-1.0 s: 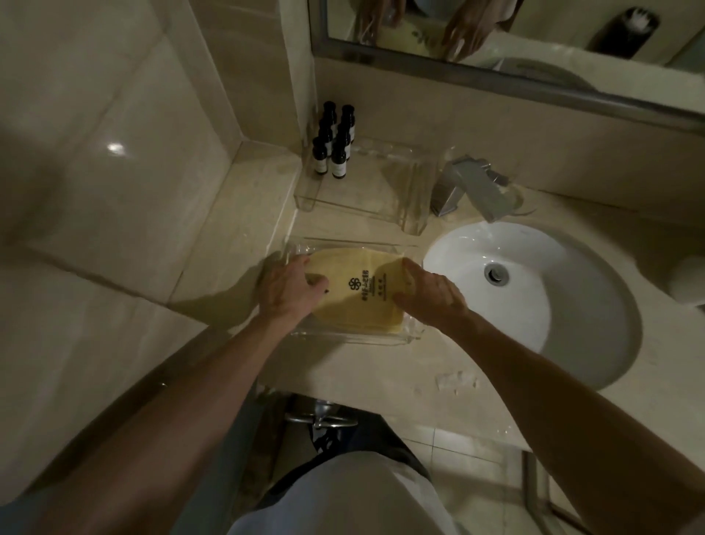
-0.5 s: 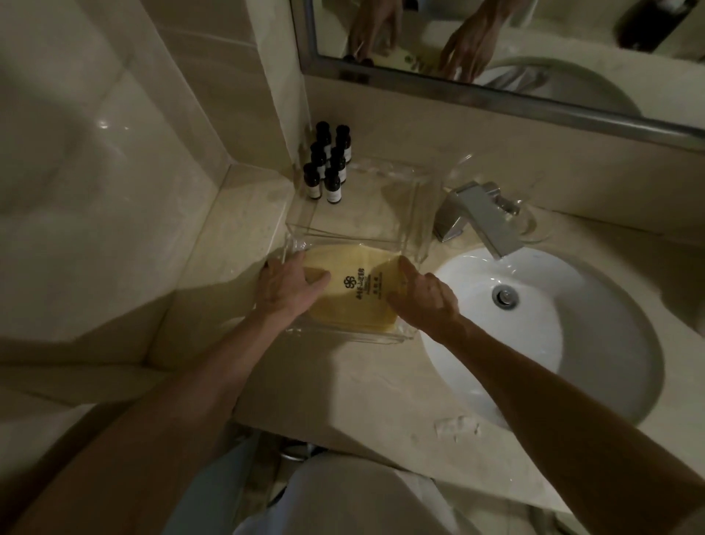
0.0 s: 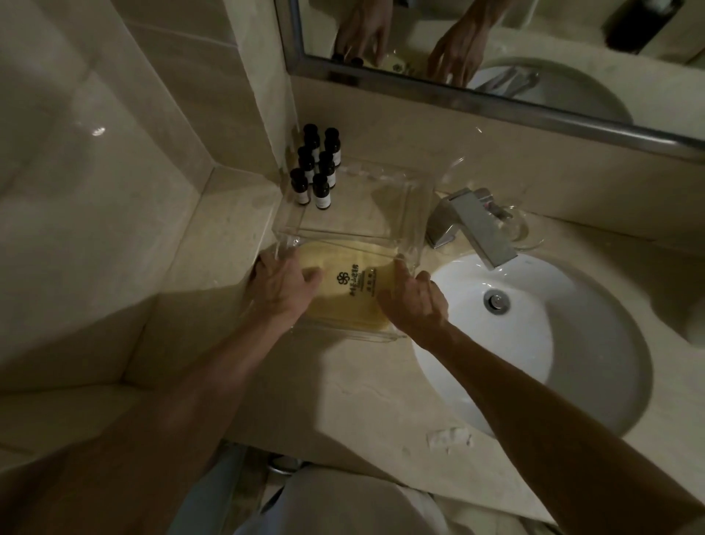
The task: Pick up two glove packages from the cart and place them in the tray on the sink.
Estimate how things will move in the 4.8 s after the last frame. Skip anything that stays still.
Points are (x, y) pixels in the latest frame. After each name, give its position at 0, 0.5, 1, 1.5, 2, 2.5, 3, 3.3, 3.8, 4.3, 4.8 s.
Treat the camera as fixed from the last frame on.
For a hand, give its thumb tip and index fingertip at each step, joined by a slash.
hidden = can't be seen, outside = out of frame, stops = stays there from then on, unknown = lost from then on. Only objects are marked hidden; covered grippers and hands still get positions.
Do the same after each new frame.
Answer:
clear acrylic tray holding yellow packages: (342, 286) (341, 278) (342, 276) (342, 274) (345, 260) (346, 250) (344, 253) (345, 252) (349, 236) stops
left hand: (320, 269)/(296, 250) (319, 260)/(295, 246) (311, 255)/(289, 243) (314, 289)/(300, 267) (311, 272)/(300, 253) (315, 264)/(302, 240) (309, 280)/(301, 252) (310, 279)/(303, 253) (311, 262)/(305, 243) (316, 260)/(307, 239) (321, 284)/(316, 255)
right hand: (386, 288)/(400, 257) (378, 282)/(403, 256) (396, 288)/(413, 264) (376, 308)/(388, 275) (379, 293)/(392, 261) (380, 288)/(394, 253) (383, 312)/(390, 275) (372, 310)/(383, 280) (375, 297)/(390, 260) (383, 296)/(393, 255) (379, 305)/(386, 263)

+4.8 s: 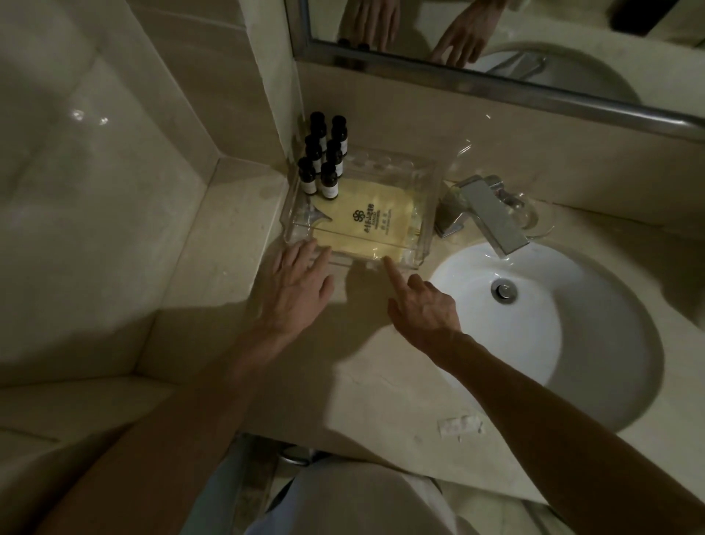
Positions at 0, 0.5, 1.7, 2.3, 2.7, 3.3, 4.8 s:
left hand: (330, 274)/(324, 245) (317, 275)/(318, 243) (325, 264)/(337, 239) (334, 259)/(342, 245) (326, 256)/(337, 239) (334, 246)/(330, 238) (325, 242)/(322, 244)
right hand: (389, 295)/(395, 252) (397, 298)/(398, 258) (389, 291)/(389, 258) (391, 290)/(394, 256) (387, 284)/(390, 252) (394, 269)/(393, 248) (394, 264)/(397, 255)

